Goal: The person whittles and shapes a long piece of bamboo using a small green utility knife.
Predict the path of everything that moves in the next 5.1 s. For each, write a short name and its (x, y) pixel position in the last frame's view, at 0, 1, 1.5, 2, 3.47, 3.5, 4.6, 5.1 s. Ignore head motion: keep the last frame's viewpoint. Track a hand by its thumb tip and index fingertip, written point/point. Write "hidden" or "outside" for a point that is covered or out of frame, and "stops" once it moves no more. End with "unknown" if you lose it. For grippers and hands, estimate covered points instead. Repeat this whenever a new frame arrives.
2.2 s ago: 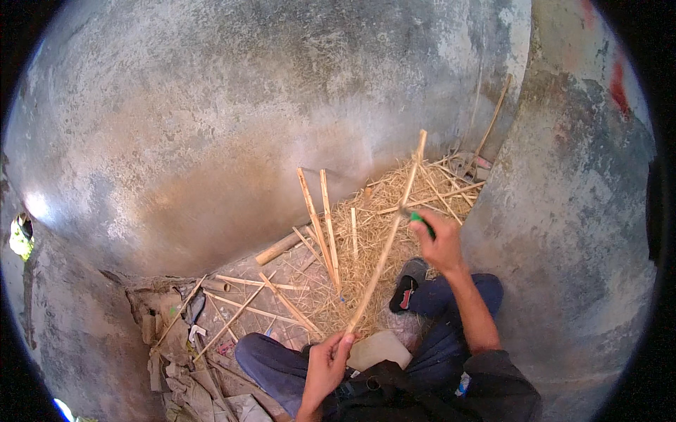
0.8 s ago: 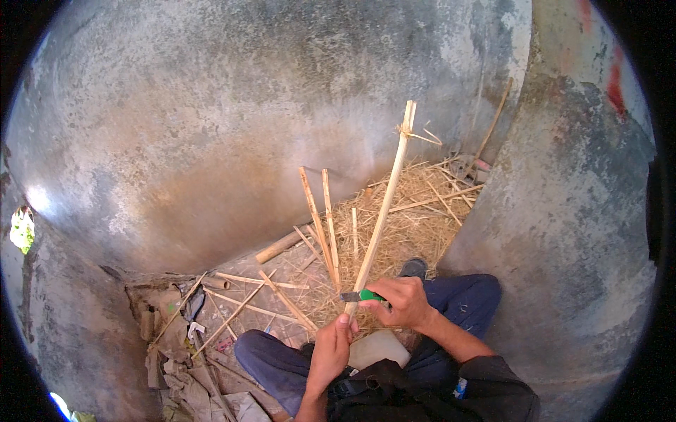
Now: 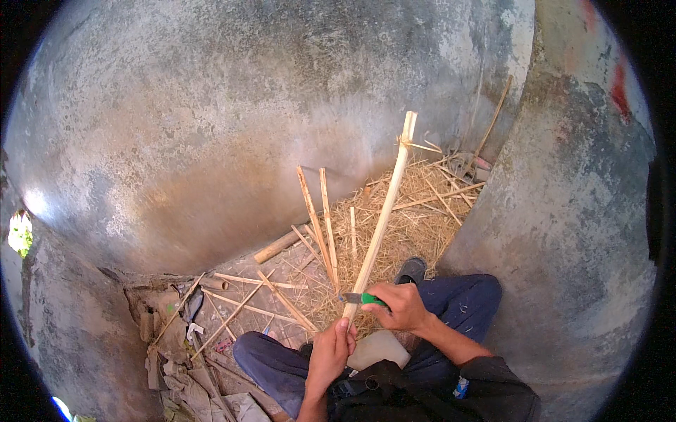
long bamboo strip tied at one end: (369, 264) (364, 279) (360, 263) (358, 264) (364, 264) (365, 263) (349, 276) (349, 275)
green utility knife: (369, 300) (411, 222) (362, 298) (366, 285) (373, 279) (373, 278) (429, 213) (392, 208)
left hand: (342, 320)/(353, 337) (334, 345)/(344, 363) (341, 320)/(344, 328) (342, 321)/(342, 328) (349, 321)/(345, 326) (349, 321)/(345, 326) (328, 334)/(329, 335) (333, 344)/(325, 339)
right hand: (361, 307)/(369, 295) (403, 225)/(407, 221) (356, 305)/(364, 292) (358, 294)/(368, 282) (366, 287)/(372, 274) (366, 287)/(372, 273) (410, 217)/(417, 202) (377, 210)/(382, 194)

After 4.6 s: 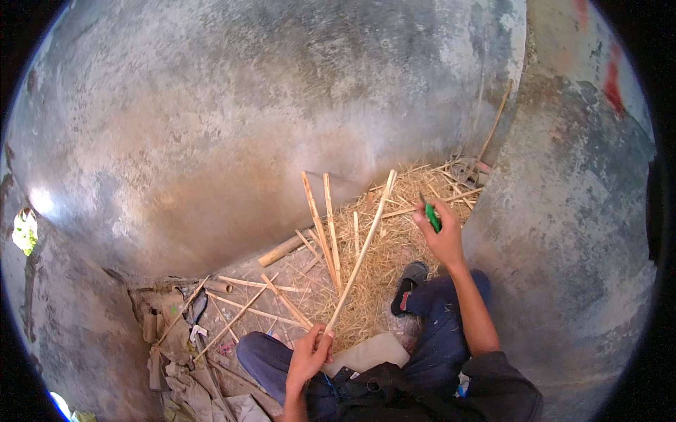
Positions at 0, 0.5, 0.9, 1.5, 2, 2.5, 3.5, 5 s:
long bamboo strip tied at one end: (353, 277) (352, 275) (350, 280) (342, 284) (342, 287) (342, 289) (164, 321) (344, 255)
green utility knife: (431, 215) (395, 211) (394, 214) (387, 216) (396, 219) (400, 219) (379, 225) (433, 204)
left hand: (331, 334)/(331, 335) (336, 344)/(327, 339) (338, 344)/(330, 336) (339, 302)/(335, 300) (338, 298)/(340, 320) (331, 300)/(331, 325) (98, 336)/(127, 343) (224, 346)/(234, 338)
right hand: (413, 219)/(419, 205) (380, 212)/(385, 197) (377, 219)/(381, 219) (369, 222)/(372, 228) (373, 224)/(375, 231) (379, 224)/(378, 231) (367, 227)/(371, 224) (433, 178)/(430, 180)

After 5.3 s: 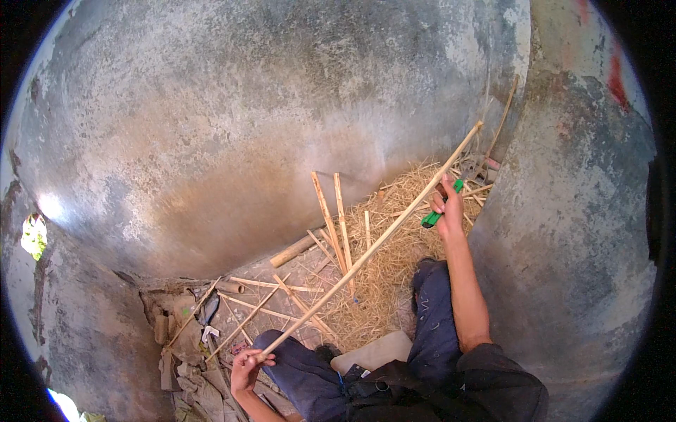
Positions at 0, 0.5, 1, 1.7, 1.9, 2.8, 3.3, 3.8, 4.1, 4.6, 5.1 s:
long bamboo strip tied at one end: (370, 251) (370, 262) (380, 258) (373, 232) (380, 232) (375, 224) (381, 246) (377, 249) (376, 227) (365, 227) (402, 264)
green utility knife: (444, 202) (430, 204) (421, 210) (391, 264) (385, 277) (371, 286) (412, 216) (396, 255) (373, 289) (364, 288) (440, 189)
left hand: (253, 357)/(260, 348) (296, 364)/(286, 346) (356, 310)/(346, 308) (346, 302)/(350, 321) (349, 304)/(355, 321) (352, 314)/(352, 320) (352, 333)/(352, 344) (346, 329)/(351, 348) (345, 315)/(352, 336) (343, 315)/(353, 337) (353, 349)/(359, 370)
right hand: (447, 177)/(442, 177) (436, 179)/(424, 174) (427, 183)/(413, 181) (384, 271)/(385, 262) (377, 287)/(380, 272) (363, 297)/(369, 281) (403, 219)/(411, 209) (394, 261)/(398, 251) (368, 300)/(374, 285) (359, 297)/(366, 283) (432, 195)/(434, 194)

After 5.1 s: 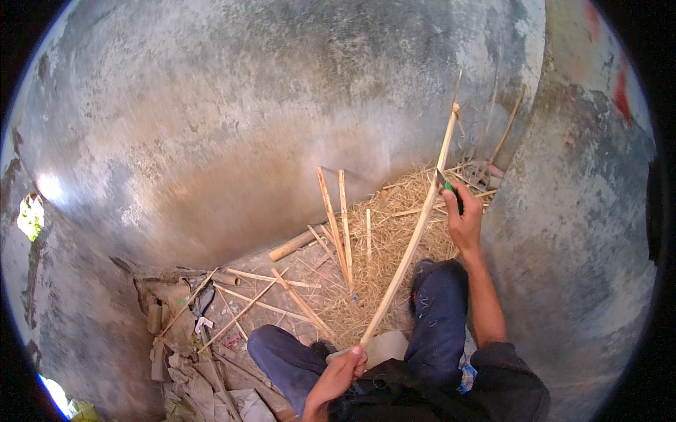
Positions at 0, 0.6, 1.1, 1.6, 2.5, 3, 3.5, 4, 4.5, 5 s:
long bamboo strip tied at one end: (407, 261) (385, 228) (375, 225) (394, 268) (379, 222) (376, 235) (372, 240) (378, 226) (373, 233) (359, 249)
green utility knife: (449, 188) (376, 289) (374, 279) (459, 192) (375, 291) (397, 247) (406, 253) (372, 290) (384, 254) (407, 236)
left hand: (355, 345)/(358, 366) (353, 318)/(359, 339) (352, 314)/(355, 336) (353, 347)/(355, 369) (357, 308)/(355, 317) (351, 322)/(350, 338) (348, 327)/(350, 341) (356, 309)/(352, 314) (351, 321)/(346, 332) (341, 330)/(341, 344)
right hand: (441, 193)/(443, 193) (370, 298)/(377, 284) (371, 288)/(376, 274) (444, 191)/(443, 192) (368, 299)/(377, 286) (391, 253)/(397, 241) (400, 259)/(403, 249) (367, 300)/(372, 286) (382, 258)/(387, 246) (403, 243)/(405, 237)

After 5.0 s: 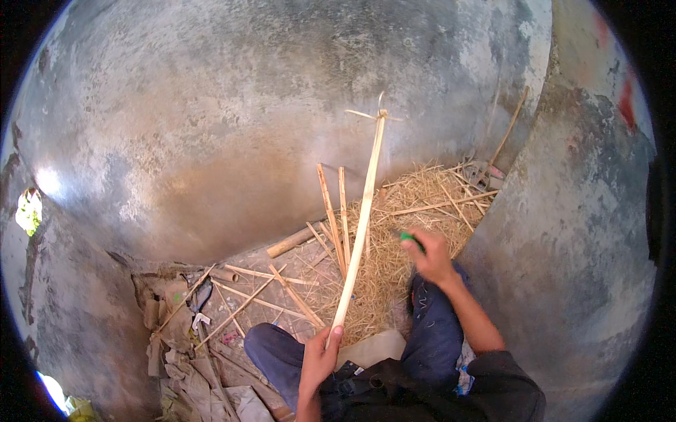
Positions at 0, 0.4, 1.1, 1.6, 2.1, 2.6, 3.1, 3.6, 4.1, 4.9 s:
long bamboo strip tied at one end: (358, 248) (374, 228) (394, 247) (378, 224) (373, 230) (385, 255) (359, 239) (371, 230) (363, 236) (369, 257)
green utility knife: (407, 236) (371, 291) (430, 215) (376, 295) (371, 291) (417, 214) (382, 274) (372, 290) (365, 289) (405, 219)
left hand: (339, 330)/(339, 344) (353, 313)/(349, 325) (359, 333)/(358, 350) (358, 311)/(364, 324) (352, 316)/(354, 331) (351, 344)/(348, 361) (344, 326)/(344, 335) (356, 318)/(352, 326) (349, 322)/(345, 331) (350, 345)/(351, 356)
right hand: (403, 243)/(405, 236) (365, 299)/(371, 286) (425, 220)/(426, 220) (368, 304)/(376, 290) (367, 300)/(371, 286) (409, 223)/(411, 217) (379, 279)/(384, 269) (366, 300)/(371, 286) (362, 299)/(368, 283) (399, 222)/(406, 216)

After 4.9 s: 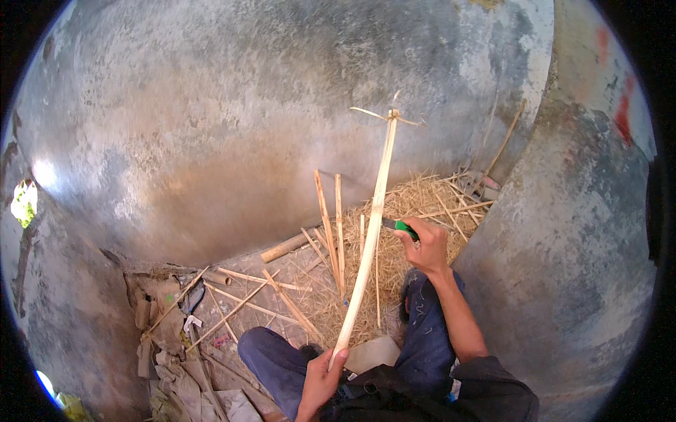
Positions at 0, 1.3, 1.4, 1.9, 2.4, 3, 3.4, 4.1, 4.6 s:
long bamboo strip tied at one end: (365, 264) (345, 256) (350, 257) (367, 268) (361, 277) (367, 284) (324, 262) (378, 266) (377, 255)
green utility knife: (402, 227) (422, 239) (417, 241) (406, 239) (394, 244) (417, 244) (442, 218) (413, 236) (403, 244)
left hand: (346, 350)/(346, 362) (332, 323)/(324, 318) (335, 323)/(327, 320) (343, 327)/(333, 323) (338, 330)/(328, 326) (329, 338)/(322, 339) (310, 327)/(311, 327) (364, 317)/(352, 304) (357, 315)/(351, 310)
right hand: (397, 229)/(403, 224) (423, 226)/(404, 229) (413, 234)/(397, 232) (384, 249)/(388, 231) (385, 256)/(380, 246) (409, 257)/(400, 257) (427, 217)/(430, 198) (387, 249)/(381, 237) (402, 251)/(400, 244)

